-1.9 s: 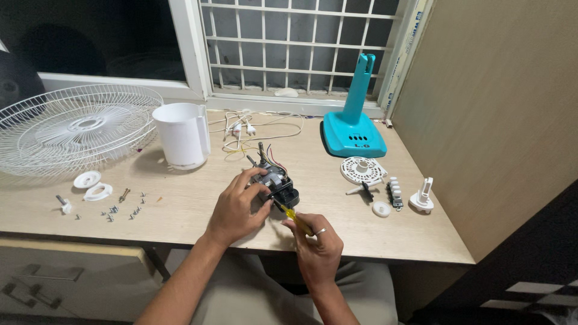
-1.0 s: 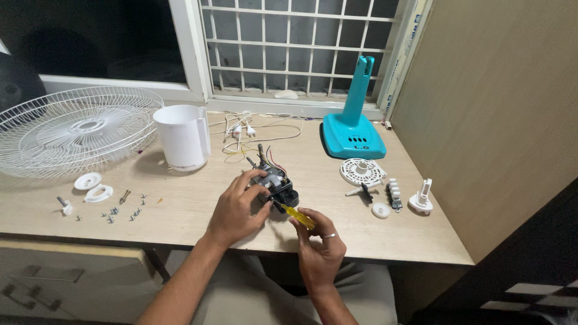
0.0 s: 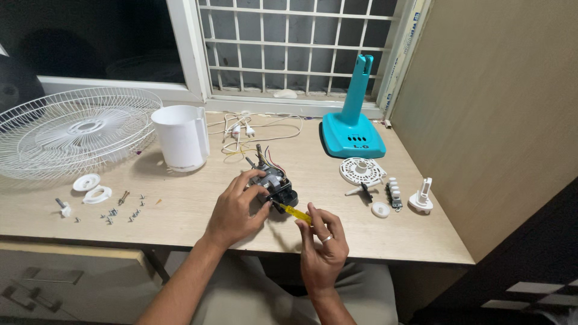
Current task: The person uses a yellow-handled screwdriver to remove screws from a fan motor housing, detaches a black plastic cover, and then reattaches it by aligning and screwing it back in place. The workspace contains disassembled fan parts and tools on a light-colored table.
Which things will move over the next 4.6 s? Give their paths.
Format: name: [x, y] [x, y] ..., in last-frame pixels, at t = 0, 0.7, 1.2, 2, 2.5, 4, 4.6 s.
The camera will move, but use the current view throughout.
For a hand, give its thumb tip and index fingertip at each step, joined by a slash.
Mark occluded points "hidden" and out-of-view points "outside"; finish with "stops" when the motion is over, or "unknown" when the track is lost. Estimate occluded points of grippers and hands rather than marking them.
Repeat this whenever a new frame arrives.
right hand: [298, 222]/[308, 203] [295, 224]/[302, 208] [290, 225]/[296, 209] [296, 222]/[298, 206] [298, 221]/[301, 203] [297, 222]/[303, 204] [298, 223]/[304, 208]

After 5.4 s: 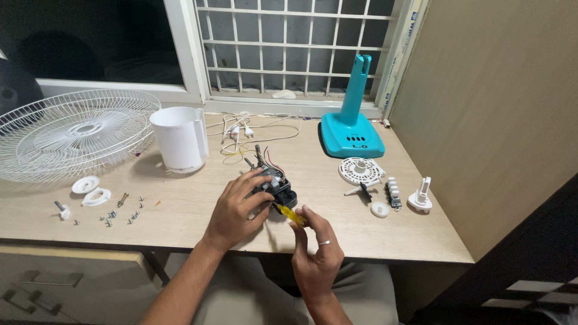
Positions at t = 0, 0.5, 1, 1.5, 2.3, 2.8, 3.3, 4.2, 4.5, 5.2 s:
yellow-handled screwdriver: [291, 214] [292, 214] [311, 219] [324, 207] [328, 218] stops
left hand: [269, 209]/[270, 200] [269, 208]/[270, 199] [268, 208]/[270, 200] [268, 209]/[269, 200] [255, 201]/[261, 194] [263, 204]/[267, 194] stops
right hand: [293, 224]/[303, 206] [296, 225]/[302, 207] [318, 223]/[320, 209] [327, 214]/[331, 210] [274, 211]/[291, 191] [280, 210]/[292, 192] [279, 209]/[289, 188] [276, 213]/[278, 196] stops

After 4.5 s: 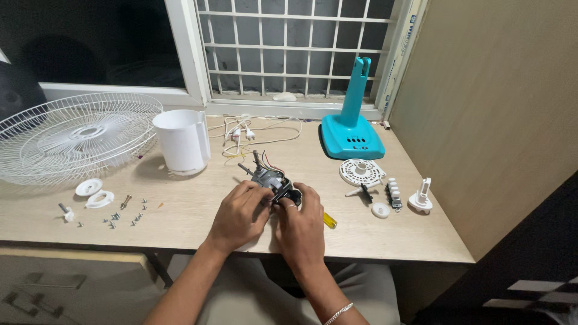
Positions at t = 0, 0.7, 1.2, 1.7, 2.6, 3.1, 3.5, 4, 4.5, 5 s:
yellow-handled screwdriver: [328, 219] [328, 219] [328, 219] [317, 220] [300, 222] [297, 219] [296, 217] [296, 216] [305, 223] [339, 201]
right hand: [276, 210]/[281, 200] [279, 211]/[278, 196] [278, 202]/[277, 190] [285, 207]/[291, 190] [302, 220]/[305, 219] [300, 219]/[303, 216] [295, 224]/[296, 212] [296, 225]/[298, 211] [300, 228]/[300, 217] [332, 220]/[326, 208]

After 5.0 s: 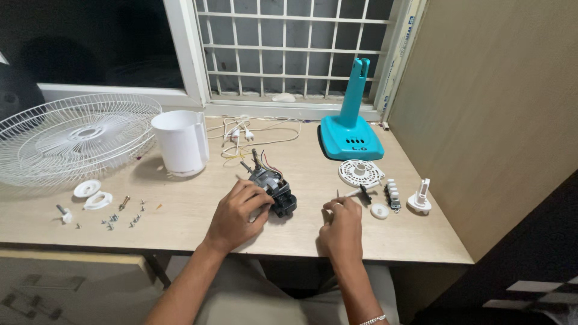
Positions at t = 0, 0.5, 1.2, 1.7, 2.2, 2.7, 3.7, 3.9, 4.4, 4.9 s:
black plastic cover: [284, 202] [284, 200] [285, 198] [285, 200] [284, 203] [273, 216] [216, 214] [215, 215] [224, 222] [369, 176]
left hand: [267, 209]/[270, 201] [268, 210]/[269, 201] [271, 211]/[271, 203] [270, 211]/[271, 202] [267, 210]/[269, 201] [247, 208]/[254, 197] [118, 230]/[112, 219] [119, 231]/[114, 218] [121, 226]/[115, 216] [314, 216]/[310, 203]
right hand: [332, 219]/[326, 208] [280, 217]/[298, 184] [285, 213]/[290, 190] [284, 214]/[290, 193] [282, 218]/[289, 197] [270, 232]/[280, 209] [219, 227]/[231, 204] [219, 227]/[230, 204] [228, 234]/[239, 210] [364, 187]/[382, 174]

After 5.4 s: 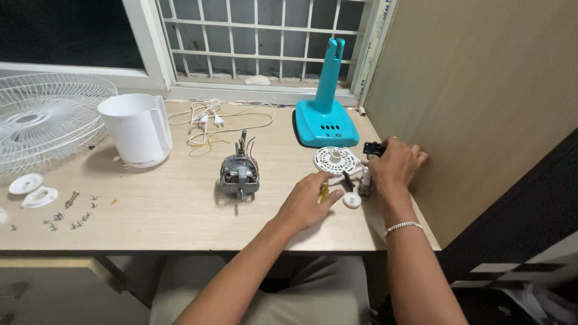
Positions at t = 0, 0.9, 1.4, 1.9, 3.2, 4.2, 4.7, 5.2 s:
yellow-handled screwdriver: [324, 191] [324, 191] [315, 176] [312, 178] [273, 204] [279, 185] [278, 184] [282, 178]
left hand: [341, 194]/[331, 178] [213, 155]/[220, 153] [206, 154]/[213, 160] [211, 155]/[216, 163] [238, 180]/[228, 161] [245, 178]/[229, 158] [239, 171]/[232, 164] [223, 162]/[234, 158]
right hand: [374, 158]/[383, 147] [327, 156]/[336, 154] [294, 196]/[297, 193] [300, 195]/[305, 187] [264, 209]/[262, 196] [277, 189]/[274, 193] [276, 190]/[275, 194] [278, 180]/[269, 186]

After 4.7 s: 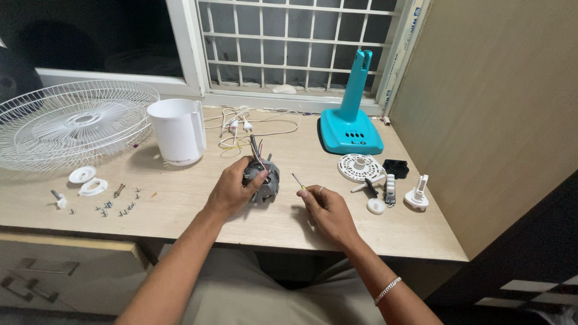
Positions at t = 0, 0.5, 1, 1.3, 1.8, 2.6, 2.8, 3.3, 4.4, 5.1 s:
yellow-handled screwdriver: [303, 189] [308, 183] [307, 195] [304, 196] [303, 198] [301, 199] [302, 195] [299, 187] [286, 191] [280, 186]
grey metal fan motor: [262, 181] [267, 172] [275, 181] [274, 180] [271, 185] [259, 189] stops
left hand: [269, 174]/[260, 168] [254, 164]/[262, 162] [274, 194]/[266, 171] [272, 194]/[261, 167] [245, 169]/[254, 172] [239, 176]/[238, 178] [250, 177]/[241, 167] [274, 198]/[258, 170] [273, 197]/[254, 163] [274, 198]/[251, 168]
right hand: [301, 194]/[299, 199] [304, 184]/[294, 191] [306, 185]/[296, 196] [304, 186]/[295, 196] [303, 186]/[293, 200] [300, 187]/[290, 200] [301, 186]/[291, 196] [295, 191]/[293, 188] [288, 192]/[285, 192] [285, 186]/[280, 195]

